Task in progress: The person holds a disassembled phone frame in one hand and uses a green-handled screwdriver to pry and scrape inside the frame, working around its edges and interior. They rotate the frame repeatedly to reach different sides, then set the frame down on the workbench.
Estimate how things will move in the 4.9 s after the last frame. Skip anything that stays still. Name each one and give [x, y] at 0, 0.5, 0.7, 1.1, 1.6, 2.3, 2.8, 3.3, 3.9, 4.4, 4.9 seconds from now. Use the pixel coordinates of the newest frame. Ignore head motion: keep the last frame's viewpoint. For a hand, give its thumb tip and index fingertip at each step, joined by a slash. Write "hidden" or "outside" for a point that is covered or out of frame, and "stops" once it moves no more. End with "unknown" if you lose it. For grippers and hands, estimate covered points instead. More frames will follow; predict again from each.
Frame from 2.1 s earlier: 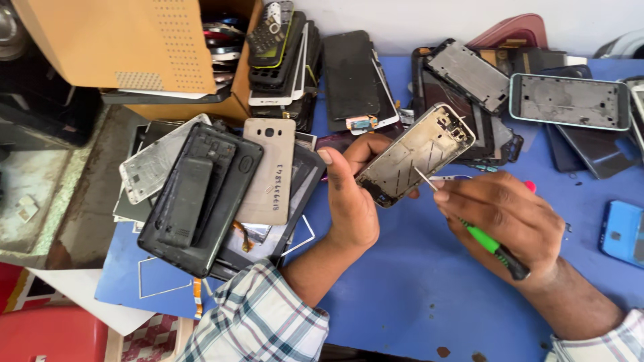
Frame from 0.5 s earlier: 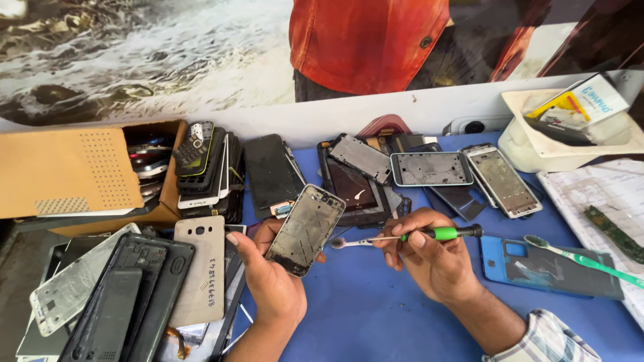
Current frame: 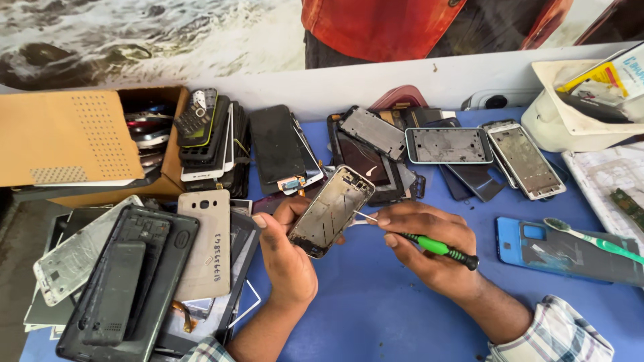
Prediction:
green-handled screwdriver: [421, 240] [421, 233] [418, 237] [418, 236] [415, 239] [412, 242] [409, 243] [435, 239] [444, 220] [436, 227] [439, 226]
left hand: [254, 217]/[319, 212] [305, 204]/[331, 222] [306, 204]/[331, 223] [309, 202]/[330, 223] [307, 203]/[322, 231] [307, 204]/[321, 232] [307, 201]/[325, 225] [302, 201]/[320, 224] [244, 220]/[319, 214] [237, 228]/[318, 219] [248, 232]/[324, 220]
right hand: [389, 236]/[389, 223] [387, 225]/[388, 212] [387, 225]/[388, 212] [385, 227]/[387, 213] [384, 229]/[383, 214] [381, 228]/[381, 218] [379, 230]/[378, 218] [403, 220]/[406, 210] [414, 199]/[413, 192] [404, 208]/[406, 200] [409, 205]/[409, 198]

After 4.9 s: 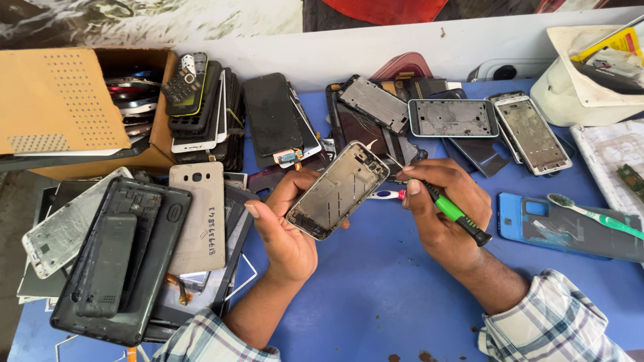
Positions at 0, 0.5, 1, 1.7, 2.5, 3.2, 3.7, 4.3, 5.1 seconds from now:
silver metal phone frame with diagonal slots: [337, 190] [334, 192] [328, 189] [349, 197] [359, 177] [374, 165] [349, 159] stops
green-handled screwdriver: [441, 200] [443, 200] [443, 200] [428, 194] [445, 184] [458, 180] [465, 188] [448, 222] [437, 227]
left hand: [243, 205]/[322, 194] [242, 202]/[316, 192] [233, 198]/[310, 187] [257, 194]/[336, 194] [272, 198]/[334, 173] [327, 189]/[350, 187] [313, 176]/[338, 175] stops
right hand: [411, 179]/[410, 171] [416, 179]/[414, 169] [416, 179]/[415, 168] [405, 187]/[396, 160] [415, 176]/[412, 155] [428, 169]/[428, 150] [479, 177]/[428, 147] [469, 227]/[411, 188] [429, 213]/[397, 193]

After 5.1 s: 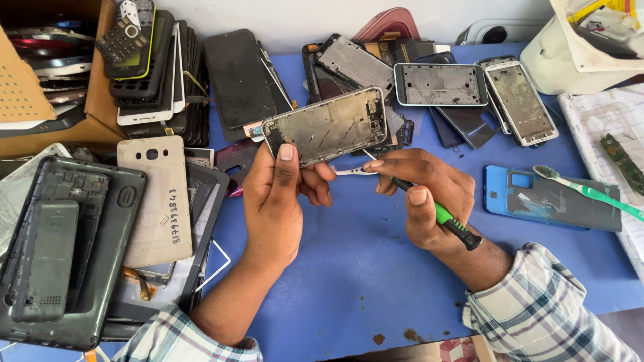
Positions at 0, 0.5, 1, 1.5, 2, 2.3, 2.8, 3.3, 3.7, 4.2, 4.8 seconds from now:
green-handled screwdriver: [426, 202] [426, 199] [427, 198] [420, 200] [416, 199] [413, 198] [413, 198] [419, 196] [420, 195] [420, 194] [413, 198]
right hand: [418, 187]/[381, 166] [420, 186]/[383, 166] [424, 186]/[385, 164] [410, 183]/[376, 165] [404, 185]/[373, 167] [398, 185]/[370, 167] [397, 185]/[370, 166] [407, 177]/[376, 162] [406, 176]/[374, 158] [407, 175]/[375, 157] [394, 183]/[370, 166]

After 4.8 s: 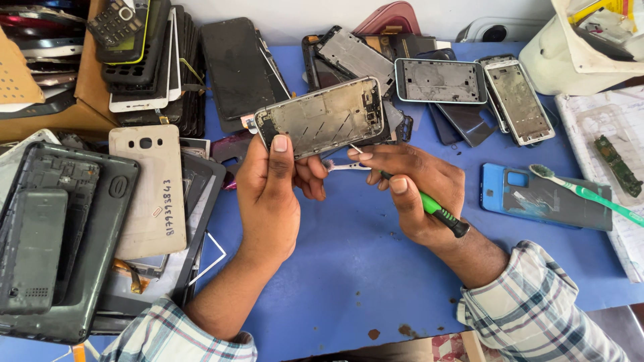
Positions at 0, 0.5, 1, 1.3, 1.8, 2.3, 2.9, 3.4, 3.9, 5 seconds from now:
silver metal phone frame with diagonal slots: [319, 120] [316, 118] [313, 117] [313, 117] [310, 115] [313, 120] [313, 119] [313, 118] [316, 115] [305, 112]
left hand: [278, 139]/[308, 143] [275, 138]/[306, 143] [272, 137]/[302, 142] [272, 137]/[303, 141] [268, 134]/[300, 140] [270, 137]/[302, 139] [270, 138]/[302, 141] [271, 137]/[304, 141] [276, 139]/[309, 144] [261, 136]/[293, 143]
right hand: [394, 177]/[369, 161] [393, 177]/[368, 160] [401, 176]/[375, 157] [401, 175]/[374, 156] [395, 178]/[370, 158] [391, 185]/[369, 163] [391, 181]/[371, 162] [389, 182]/[370, 162] [388, 176]/[372, 157] [405, 178]/[382, 157]

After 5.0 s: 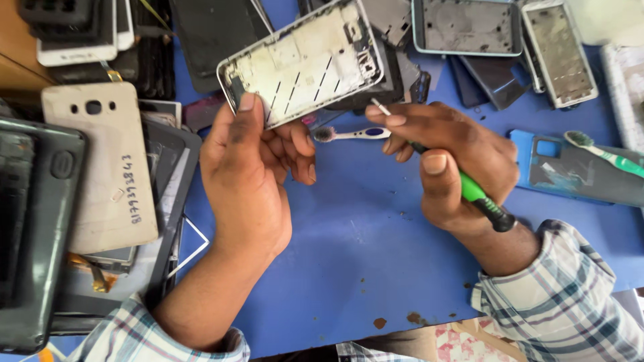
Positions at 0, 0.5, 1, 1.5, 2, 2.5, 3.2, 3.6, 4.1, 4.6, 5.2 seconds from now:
silver metal phone frame with diagonal slots: [300, 62] [305, 73] [305, 72] [307, 73] [315, 79] [310, 113] [308, 118] [304, 108] [324, 141] [339, 172] [354, 188]
green-handled screwdriver: [447, 169] [441, 165] [442, 164] [444, 165] [462, 159] [433, 144] [434, 146] [460, 130] [433, 136] [432, 132] [438, 133]
left hand: [243, 94]/[285, 103] [246, 97]/[288, 106] [243, 97]/[287, 104] [245, 99]/[288, 106] [258, 105]/[294, 116] [251, 108]/[292, 132] [325, 122]/[348, 132] [331, 127]/[344, 123] [341, 152]/[349, 151] [347, 174]/[363, 145] [365, 187]/[378, 153]
right hand: [433, 153]/[399, 122] [428, 152]/[401, 118] [428, 151]/[404, 118] [430, 152]/[407, 118] [449, 149]/[434, 104] [374, 155]/[386, 126] [374, 149]/[388, 129] [385, 144]/[419, 97] [386, 143]/[389, 125] [394, 149]/[399, 131] [436, 175]/[412, 146]

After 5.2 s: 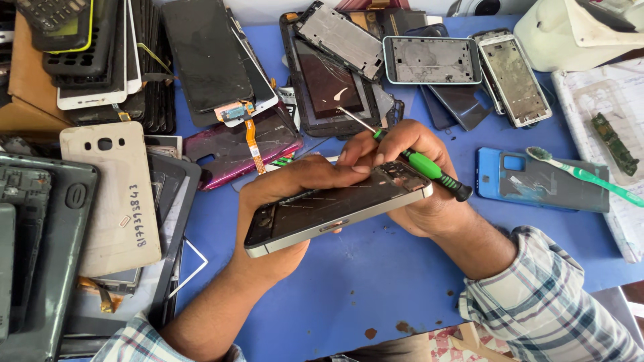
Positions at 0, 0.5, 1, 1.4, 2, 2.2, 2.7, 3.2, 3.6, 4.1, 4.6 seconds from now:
silver metal phone frame with diagonal slots: [338, 206] [330, 196] [337, 202] [337, 200] [297, 134] [299, 135] [301, 139] [304, 134] [303, 134] [303, 134] [299, 139]
left hand: [348, 204]/[358, 174] [327, 190]/[351, 168] [336, 194]/[355, 169] [332, 193]/[350, 170] [304, 147]/[326, 142] [305, 147]/[331, 163] [295, 135]/[331, 172] [322, 153]/[343, 166] [328, 157]/[344, 161] [325, 155]/[347, 163] [313, 151]/[334, 156]
right hand: [408, 192]/[387, 167] [396, 170]/[384, 152] [405, 177]/[382, 155] [398, 176]/[381, 157] [367, 162]/[364, 122] [367, 158]/[365, 119] [364, 162]/[362, 128] [371, 157]/[371, 132] [371, 157]/[374, 129] [370, 156]/[375, 124] [364, 165]/[377, 141]

